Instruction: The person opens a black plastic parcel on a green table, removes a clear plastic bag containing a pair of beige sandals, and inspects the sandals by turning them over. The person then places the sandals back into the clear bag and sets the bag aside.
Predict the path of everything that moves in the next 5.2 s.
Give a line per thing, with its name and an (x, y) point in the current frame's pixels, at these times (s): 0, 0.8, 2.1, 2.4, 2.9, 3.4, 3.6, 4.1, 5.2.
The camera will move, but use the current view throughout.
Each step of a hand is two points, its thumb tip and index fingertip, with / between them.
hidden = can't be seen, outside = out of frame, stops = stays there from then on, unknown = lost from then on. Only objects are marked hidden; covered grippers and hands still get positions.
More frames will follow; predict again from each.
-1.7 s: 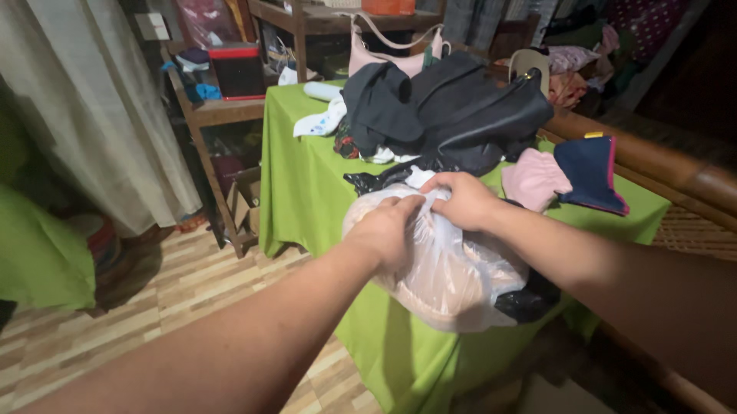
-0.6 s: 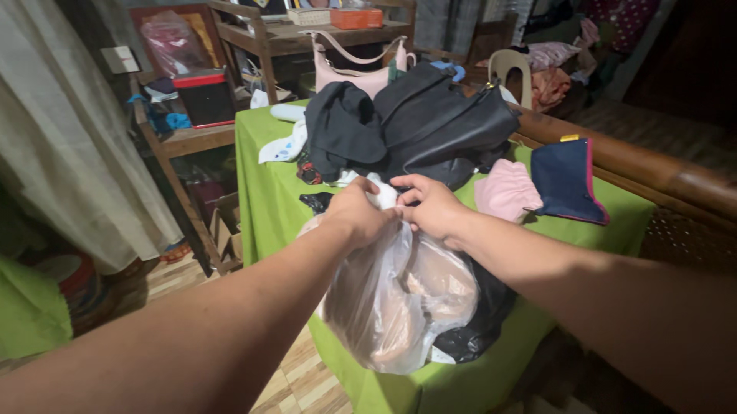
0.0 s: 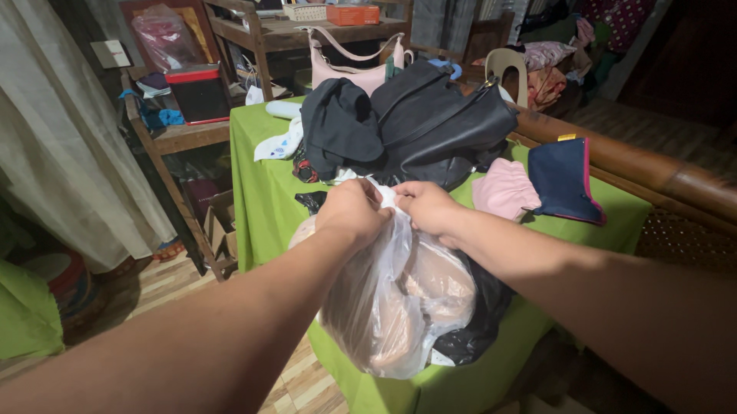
left hand: (389, 215)/(375, 206) (395, 212)/(386, 205) (397, 213)/(386, 199) (395, 212)/(385, 202) (395, 212)/(383, 196) (383, 203)/(377, 200) (375, 208)/(373, 202) (375, 207)/(363, 195) (377, 203)/(366, 195)
right hand: (394, 199)/(386, 197) (401, 197)/(395, 198) (407, 209)/(413, 208) (406, 211)/(414, 210) (407, 206)/(417, 213) (403, 201)/(403, 204) (390, 194)/(393, 201) (377, 186)/(383, 199) (391, 189)/(385, 196)

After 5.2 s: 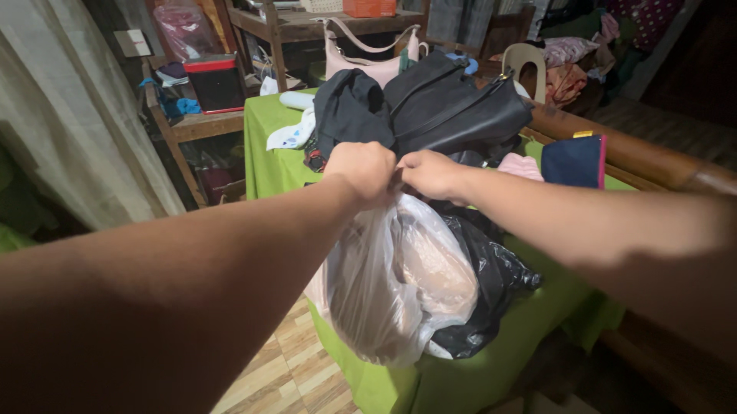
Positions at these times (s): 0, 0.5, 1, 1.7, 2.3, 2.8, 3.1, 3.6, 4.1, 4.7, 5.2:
clear plastic bag: (391, 276) (397, 283) (400, 286) (398, 291) (404, 283) (395, 273) (391, 266) (397, 277) (396, 244) (411, 247) (404, 236)
beige clog sandal: (368, 293) (374, 299) (377, 303) (375, 307) (384, 303) (372, 292) (370, 292) (374, 305) (393, 270) (400, 261) (392, 248)
beige clog sandal: (439, 267) (445, 275) (448, 278) (448, 280) (452, 278) (446, 274) (447, 277) (445, 276) (468, 267) (473, 276) (470, 269)
left hand: (387, 189)/(377, 180) (396, 198)/(389, 187) (400, 202)/(389, 190) (403, 200)/(380, 192) (400, 195)/(400, 190) (379, 161)/(380, 149) (404, 113)/(403, 102) (399, 190)/(382, 186) (335, 148)/(334, 162) (380, 195)/(357, 202) (334, 154)/(332, 167)
right hand: (402, 176)/(395, 184) (400, 187)/(400, 186) (406, 190)/(404, 189) (408, 190)/(399, 193) (408, 196)/(404, 195) (404, 176)/(399, 177) (408, 197)/(410, 200) (407, 179)/(408, 192) (454, 174)/(455, 179) (390, 194)/(402, 179) (415, 191)/(417, 193)

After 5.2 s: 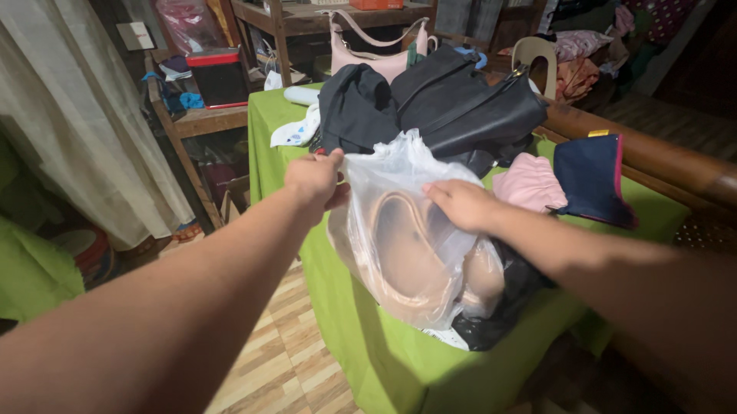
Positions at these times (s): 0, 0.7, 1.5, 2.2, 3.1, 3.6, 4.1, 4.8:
clear plastic bag: (412, 236) (414, 227) (412, 223) (409, 228) (428, 251) (423, 234) (438, 237) (426, 244)
beige clog sandal: (401, 248) (410, 245) (404, 247) (399, 250) (413, 274) (410, 243) (421, 252) (408, 266)
beige clog sandal: (480, 270) (474, 258) (472, 255) (459, 244) (489, 278) (483, 275) (495, 280) (488, 282)
left hand: (341, 152)/(339, 165) (341, 213)/(349, 222) (322, 194)/(303, 189) (397, 331)/(393, 312) (399, 181)/(409, 180) (341, 195)/(342, 201) (378, 224)/(381, 235) (358, 162)/(372, 184)
right hand: (424, 190)/(426, 192) (450, 212)/(461, 196) (478, 240)/(480, 197) (468, 282)/(463, 274) (404, 222)/(412, 175) (422, 186)/(417, 184) (449, 199)/(463, 180) (434, 218)/(430, 192)

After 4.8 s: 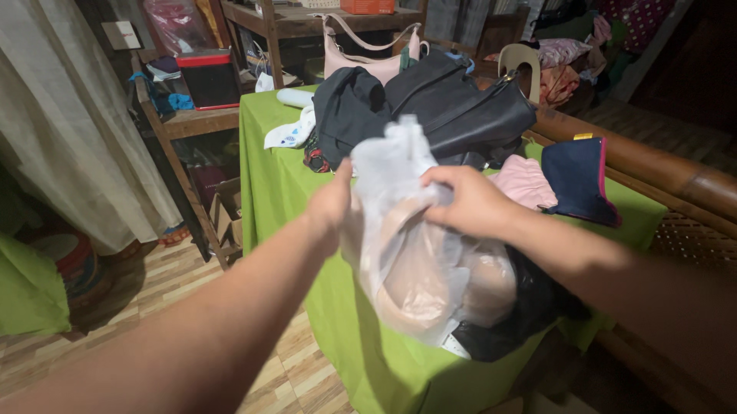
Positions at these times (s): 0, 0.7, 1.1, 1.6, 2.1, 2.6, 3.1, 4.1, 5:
clear plastic bag: (420, 244) (423, 248) (413, 245) (423, 250) (428, 256) (417, 255) (421, 253) (427, 261) (423, 269)
beige clog sandal: (405, 262) (404, 285) (400, 273) stops
left hand: (353, 164)/(366, 185) (402, 147)/(367, 152) (316, 169)/(306, 173) (407, 237)/(401, 202) (393, 175)/(375, 169) (379, 283)/(365, 209) (398, 205)/(387, 178) (399, 316)/(394, 289) (388, 391)/(407, 363)
right hand: (428, 217)/(423, 193) (410, 193)/(404, 179) (442, 185)/(441, 181) (427, 211)/(436, 209) (431, 237)/(429, 211) (474, 260)/(464, 200) (463, 218)/(454, 187) (433, 279)/(431, 274) (455, 346)/(449, 320)

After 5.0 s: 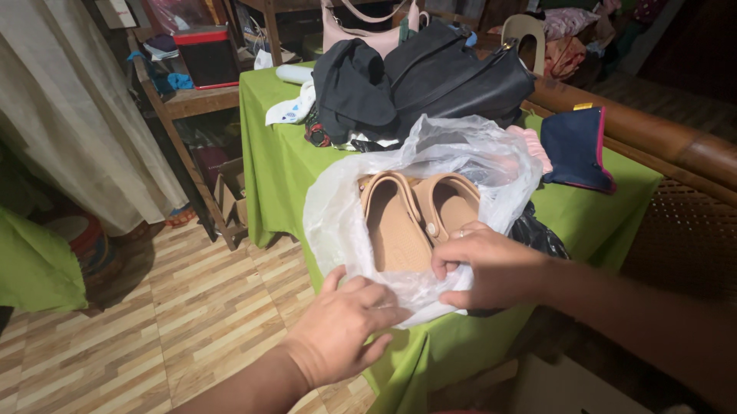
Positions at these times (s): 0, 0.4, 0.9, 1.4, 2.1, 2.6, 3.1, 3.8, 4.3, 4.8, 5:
clear plastic bag: (417, 224) (415, 222) (418, 203) (414, 205) (417, 202) (436, 214) (432, 230) stops
beige clog sandal: (395, 224) (395, 224) (395, 224) (397, 214) (413, 200) (437, 214) (394, 180) (366, 162) (380, 151) (362, 137) (354, 145)
left hand: (385, 343)/(403, 318) (388, 307)/(399, 270) (406, 287)/(409, 282) (377, 272)/(376, 208) (364, 169)/(354, 161) (342, 178)/(378, 194) (382, 245)/(377, 243) (372, 175)/(292, 152) (375, 172)/(326, 137) (365, 191)/(331, 159) (357, 196)/(321, 165)
right hand: (449, 302)/(443, 278) (448, 309)/(452, 291) (459, 259)/(457, 249) (430, 249)/(443, 229) (452, 216)/(453, 220) (498, 233)/(476, 226) (458, 207)/(441, 202) (427, 194)/(423, 179) (404, 204)/(402, 179) (448, 167)/(439, 166) (457, 208)/(462, 203)

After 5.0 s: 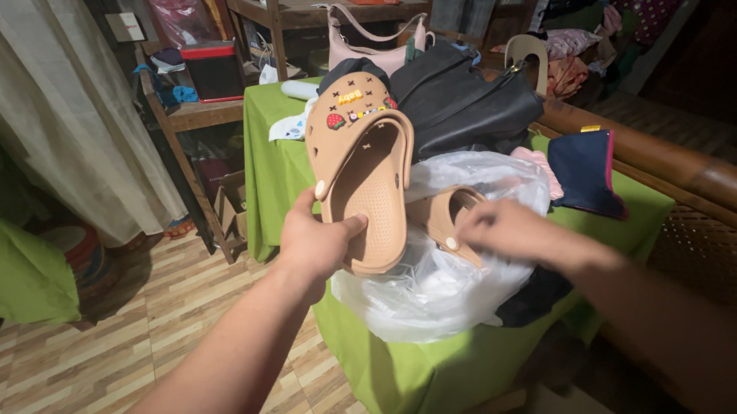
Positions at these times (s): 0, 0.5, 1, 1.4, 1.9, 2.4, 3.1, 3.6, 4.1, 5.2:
clear plastic bag: (441, 253) (448, 255) (450, 257) (443, 249) (439, 241) (430, 235) (432, 233) (431, 231) (428, 227) (438, 246)
beige clog sandal: (362, 170) (396, 203) (381, 209) (382, 202) (388, 188) (379, 185) (379, 185) (379, 185) (379, 185) (375, 191)
beige clog sandal: (454, 224) (454, 224) (454, 224) (454, 224) (454, 224) (454, 224) (461, 221) (461, 220) (470, 207) (481, 206)
left hand: (364, 219)/(327, 186) (385, 239)/(361, 219) (373, 247)/(342, 226) (390, 245)/(346, 182) (414, 246)/(370, 162) (446, 255)/(454, 253) (453, 277)/(451, 265) (469, 263)/(461, 262) (470, 230)/(464, 233) (399, 229)/(379, 185)
right hand: (464, 231)/(469, 226) (469, 280)/(462, 249) (496, 291)/(501, 283) (487, 284)/(480, 268) (475, 286)/(468, 259) (476, 286)/(471, 262) (479, 293)/(475, 283) (488, 297)/(479, 284) (494, 275)/(482, 262) (527, 204)/(506, 217)

